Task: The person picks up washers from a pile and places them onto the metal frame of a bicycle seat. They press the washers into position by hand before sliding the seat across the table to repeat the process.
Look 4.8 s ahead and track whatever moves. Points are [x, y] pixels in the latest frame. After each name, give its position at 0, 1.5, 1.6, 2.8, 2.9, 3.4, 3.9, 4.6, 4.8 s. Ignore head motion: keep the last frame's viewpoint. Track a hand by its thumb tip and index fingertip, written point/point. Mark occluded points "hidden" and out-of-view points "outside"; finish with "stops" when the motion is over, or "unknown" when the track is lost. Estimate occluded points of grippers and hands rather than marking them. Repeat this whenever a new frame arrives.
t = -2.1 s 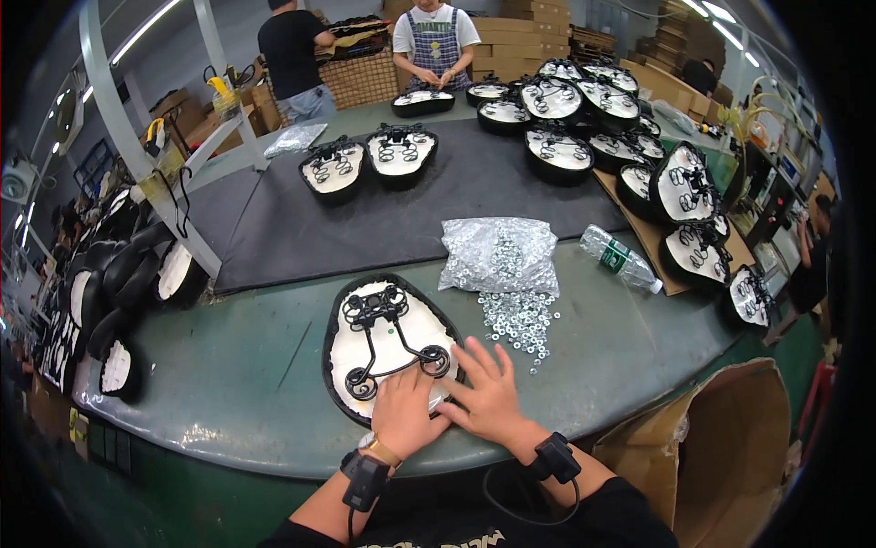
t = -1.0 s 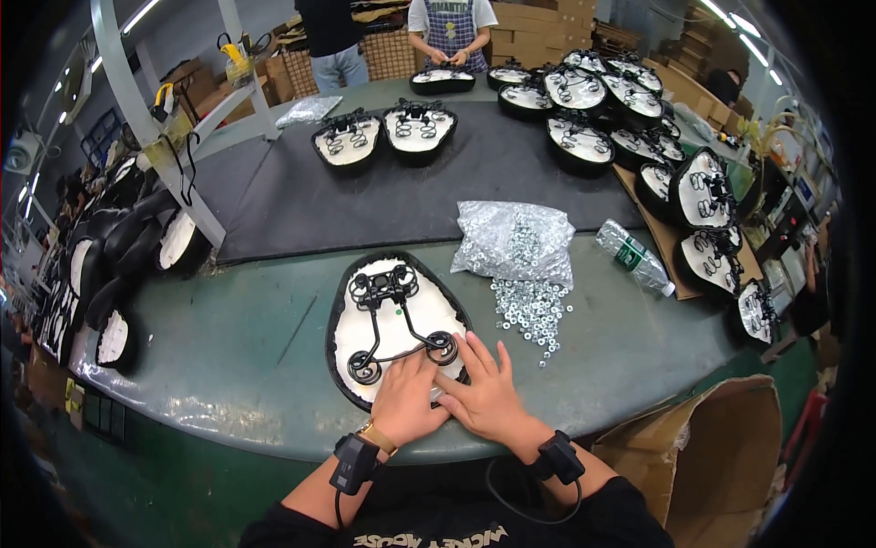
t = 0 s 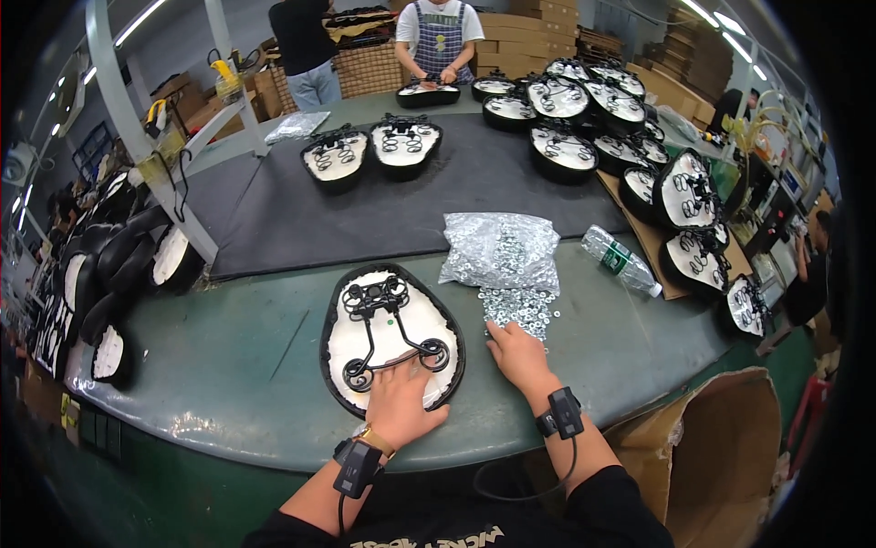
left hand: [444, 410]/[428, 363] [377, 385]/[374, 375] [377, 384]/[373, 376] [391, 432]/[356, 389] [391, 437]/[355, 388] [394, 430]/[365, 396] [396, 427]/[364, 390] stops
right hand: [491, 344]/[492, 331] [395, 384]/[390, 384] [393, 386]/[390, 385] [397, 399]/[378, 387] [395, 400]/[380, 390] [392, 398]/[383, 389] [388, 399]/[387, 396] stops

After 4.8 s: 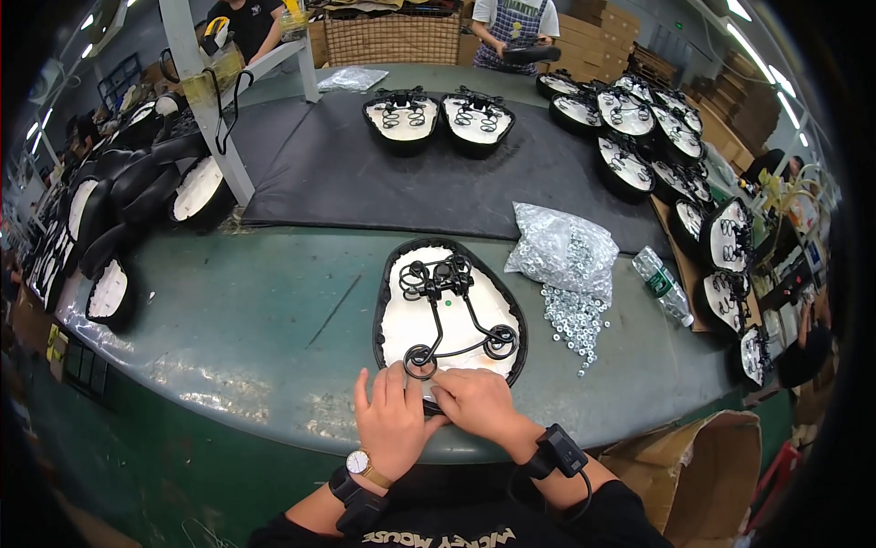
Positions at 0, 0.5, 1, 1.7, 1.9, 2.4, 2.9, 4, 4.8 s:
black bicycle seat with white underside and spring frame: [449, 321] [448, 320] [447, 319] [447, 319] [446, 321] [442, 320] [443, 320] [441, 322] [396, 304]
left hand: [442, 413]/[421, 368] [446, 415]/[417, 370] [438, 417]/[413, 361] [438, 413]/[415, 360] [438, 415]/[420, 362] [431, 421]/[410, 373] [436, 412]/[412, 363] [430, 406]/[409, 358] [346, 344]/[359, 342]
right hand: [438, 388]/[434, 379] [439, 388]/[434, 380] [438, 389]/[430, 378] [437, 390]/[426, 376] [436, 393]/[430, 380] [436, 389]/[420, 370] [438, 386]/[429, 376] [433, 388]/[422, 374] [552, 360]/[555, 344]

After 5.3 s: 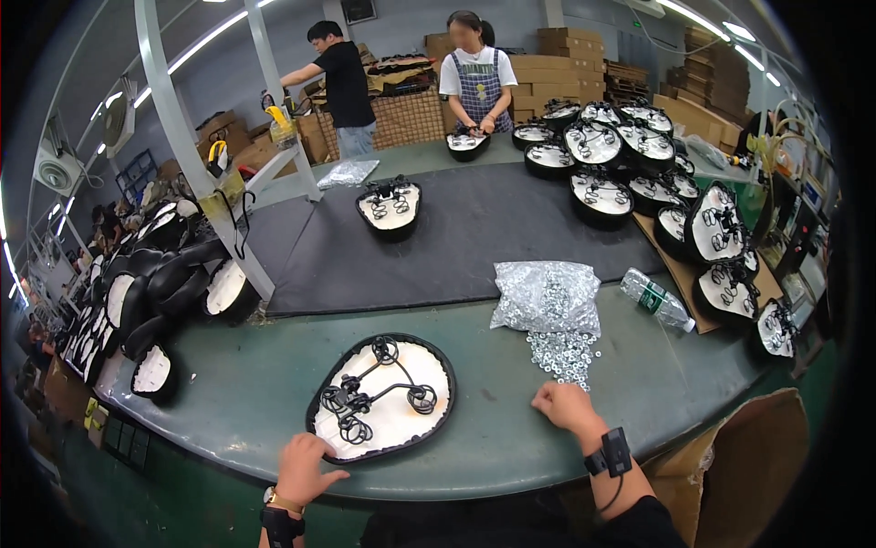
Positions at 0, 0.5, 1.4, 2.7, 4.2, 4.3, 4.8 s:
black bicycle seat with white underside and spring frame: [382, 395] [436, 382] [449, 381] [426, 364] stops
small silver washer: hidden [531, 419] [484, 412] hidden hidden hidden hidden
left hand: [339, 466]/[327, 450] [481, 459]/[470, 453] [482, 460]/[467, 413] [428, 437]/[432, 392] [453, 430]/[427, 396] [454, 429]/[426, 396] [437, 442]/[415, 399]
right hand: [537, 397]/[544, 397] [538, 417]/[540, 412] [486, 416]/[486, 407] [448, 425]/[442, 389] [451, 424]/[447, 398] [453, 426]/[446, 400] [486, 385]/[485, 380]

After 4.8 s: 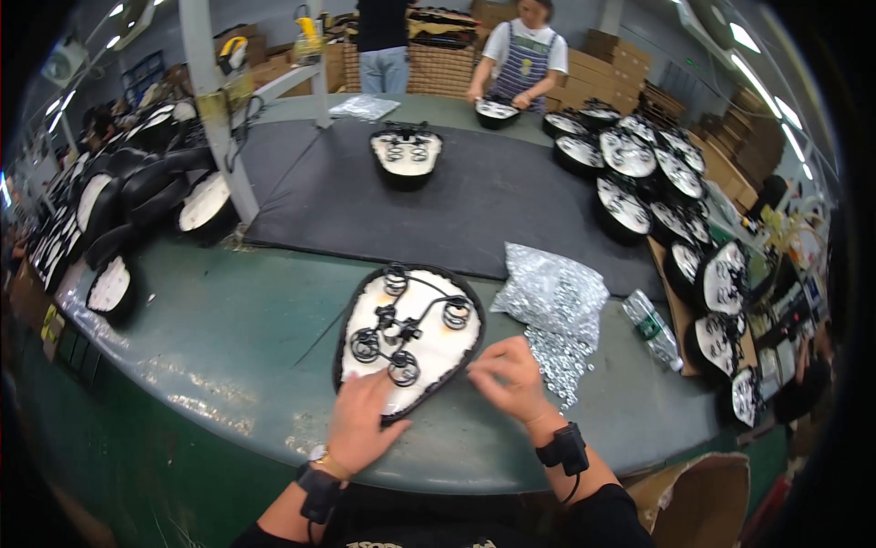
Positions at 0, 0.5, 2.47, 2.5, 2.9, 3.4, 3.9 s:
black bicycle seat with white underside and spring frame: [408, 337] [426, 359] [434, 353] [435, 352] [443, 349] [439, 349] [437, 353]
small silver washer: hidden [537, 372] [387, 387] [387, 386] hidden hidden hidden
left hand: [407, 425]/[392, 375] [447, 454]/[440, 445] [395, 391]/[387, 383] [395, 390]/[387, 383] [399, 385]/[388, 380] [401, 384]/[384, 382] [408, 408]/[407, 382]
right hand: [474, 374]/[474, 369] [540, 378]/[542, 373] [410, 408]/[403, 394] [409, 409]/[401, 393] [410, 406]/[408, 381] [412, 409]/[408, 383] [428, 410]/[421, 395]

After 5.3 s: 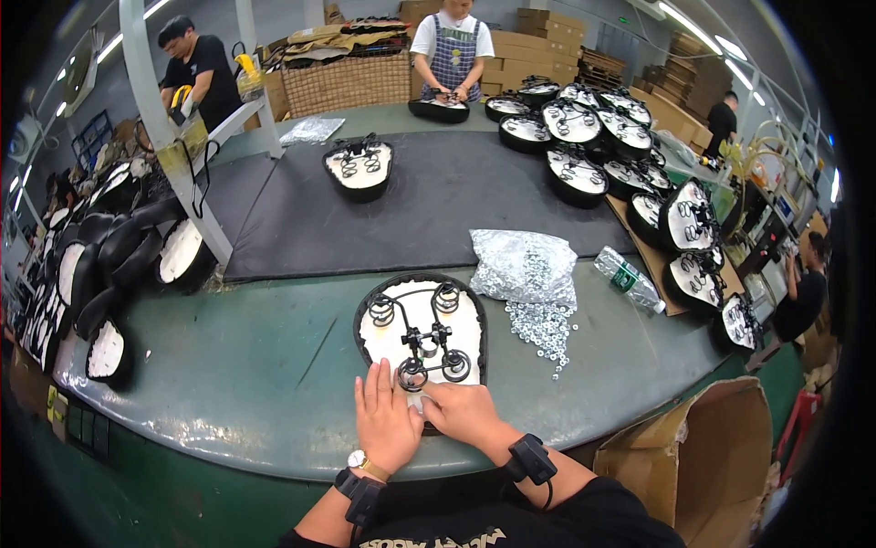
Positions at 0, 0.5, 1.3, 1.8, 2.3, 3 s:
black bicycle seat with white underside and spring frame: [422, 345] [415, 346] [622, 217] [630, 237] [610, 224] [610, 224]
black bicycle seat with white underside and spring frame: [359, 167] [359, 167] [359, 167] [359, 167] [359, 167] [391, 258]
left hand: [414, 409]/[395, 375] [388, 393]/[377, 371] [455, 399]/[456, 386] [469, 392]/[470, 382] [438, 373]/[437, 378] [428, 364]/[403, 340]
right hand: [428, 396]/[420, 383] [460, 403]/[463, 389] [649, 241]/[649, 235] [675, 252]/[680, 245] [396, 202]/[405, 202] [444, 299]/[440, 299]

